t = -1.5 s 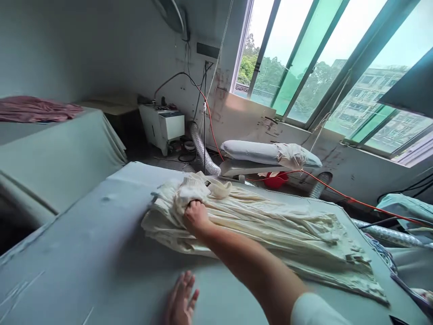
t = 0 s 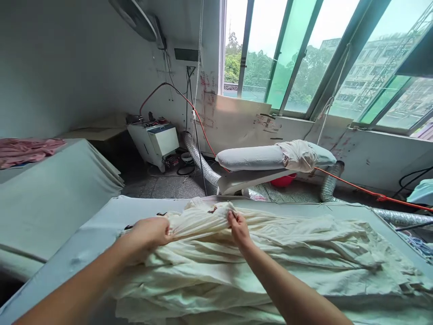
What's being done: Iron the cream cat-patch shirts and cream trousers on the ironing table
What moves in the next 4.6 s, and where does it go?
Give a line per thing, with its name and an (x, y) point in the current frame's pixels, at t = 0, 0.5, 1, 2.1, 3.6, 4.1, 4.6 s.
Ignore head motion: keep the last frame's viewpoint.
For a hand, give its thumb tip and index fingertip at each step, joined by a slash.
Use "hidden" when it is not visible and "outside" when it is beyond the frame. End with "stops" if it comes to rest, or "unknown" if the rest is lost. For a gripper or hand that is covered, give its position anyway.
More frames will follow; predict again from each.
cream trousers: (244, 230) (237, 238) (233, 261) (237, 269) hidden outside outside
right hand: (227, 210)/(223, 214) (136, 241)/(121, 229) outside outside unknown

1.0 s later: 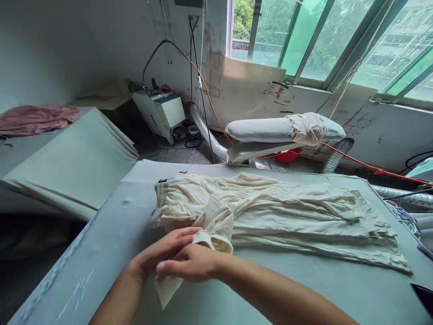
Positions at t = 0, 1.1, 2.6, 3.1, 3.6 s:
cream trousers: (240, 203) (244, 206) hidden (249, 275) (294, 315)
left hand: (196, 234)/(202, 231) (144, 210)/(160, 204) unknown
right hand: (152, 280)/(161, 287) outside/(192, 316) unknown

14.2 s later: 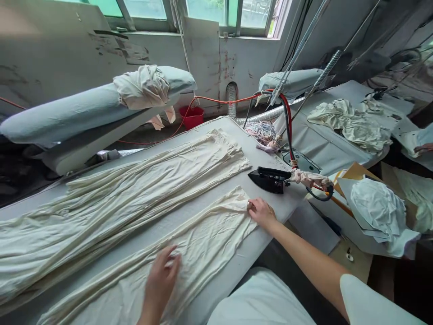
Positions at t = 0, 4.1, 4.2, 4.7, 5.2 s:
cream trousers: (139, 284) (170, 296) (155, 312) outside outside
black steam iron: (269, 180) (218, 224) (195, 246) outside outside
left hand: (186, 241)/(185, 234) outside outside unknown
right hand: (249, 208)/(246, 202) (212, 229)/(219, 221) (186, 260)/(195, 250) outside unknown

